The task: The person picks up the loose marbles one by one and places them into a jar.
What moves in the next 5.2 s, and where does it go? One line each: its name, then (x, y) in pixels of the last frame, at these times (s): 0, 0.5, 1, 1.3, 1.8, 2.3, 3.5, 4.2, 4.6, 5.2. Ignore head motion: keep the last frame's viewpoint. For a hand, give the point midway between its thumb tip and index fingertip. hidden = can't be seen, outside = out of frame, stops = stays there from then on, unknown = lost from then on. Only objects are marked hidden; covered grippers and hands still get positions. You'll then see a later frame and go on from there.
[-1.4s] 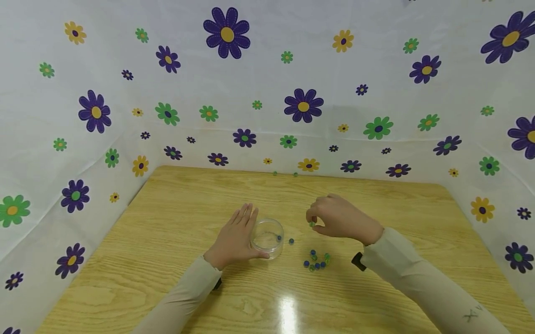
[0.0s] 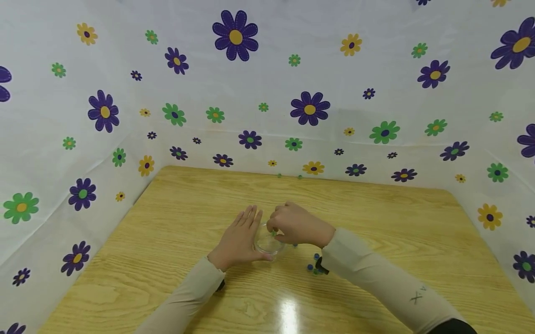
right hand: (266, 233) (267, 233) (284, 229) (297, 229) (312, 238) (318, 246) (320, 255) (313, 250) (302, 245) (289, 242)

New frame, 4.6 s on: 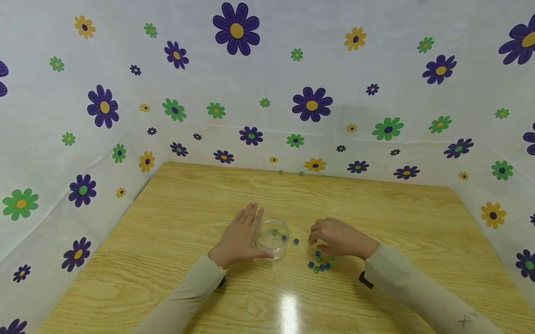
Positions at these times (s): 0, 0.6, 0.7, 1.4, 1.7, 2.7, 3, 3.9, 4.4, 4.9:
blue-green glass marble: (296, 241) (296, 241) (296, 241) (296, 242) (297, 241) (304, 240) (304, 240) (312, 233) (316, 224) (314, 215)
right hand: (303, 242) (290, 239) (290, 239) (286, 238) (285, 238) (292, 236) (292, 236) (300, 231) (303, 224) (302, 217)

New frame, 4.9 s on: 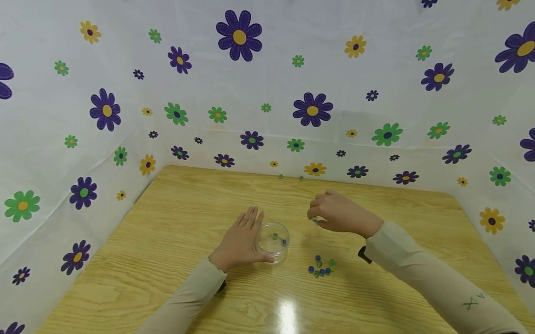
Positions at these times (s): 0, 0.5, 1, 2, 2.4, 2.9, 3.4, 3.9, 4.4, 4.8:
blue-green glass marble: (314, 219) (301, 220) (288, 224) (281, 237) (283, 244) stops
right hand: (302, 220) (290, 221) (278, 224) (271, 235) (271, 235) (279, 232) (291, 231) (301, 237) (303, 245) (306, 250)

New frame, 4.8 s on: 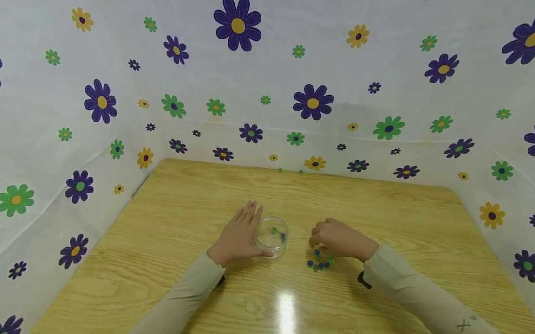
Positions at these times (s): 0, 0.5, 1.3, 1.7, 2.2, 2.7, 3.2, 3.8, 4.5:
green glass marble: (318, 258) (318, 258) (318, 258) (318, 258) (316, 253) (311, 251) stops

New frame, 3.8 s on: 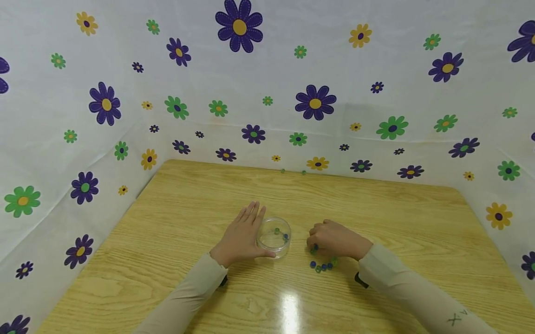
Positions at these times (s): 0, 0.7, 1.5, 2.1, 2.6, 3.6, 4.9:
dark blue glass marble: (315, 247) (315, 247) (319, 244) (321, 242) (324, 241) (329, 229) (304, 218)
right hand: (302, 245) (302, 244) (306, 241) (309, 239) (312, 237) (316, 229) (292, 219)

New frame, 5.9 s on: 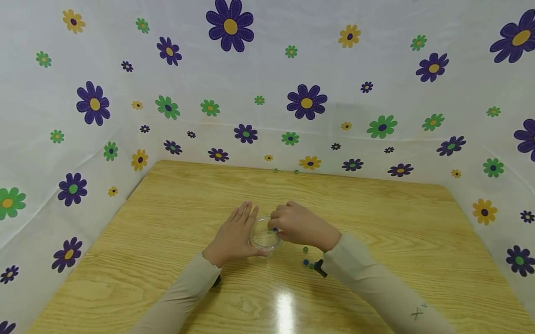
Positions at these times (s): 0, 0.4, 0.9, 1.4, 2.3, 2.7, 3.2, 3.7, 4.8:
right hand: (265, 229) (264, 231) (269, 229) (282, 226) (304, 233) (302, 239) (296, 243) stops

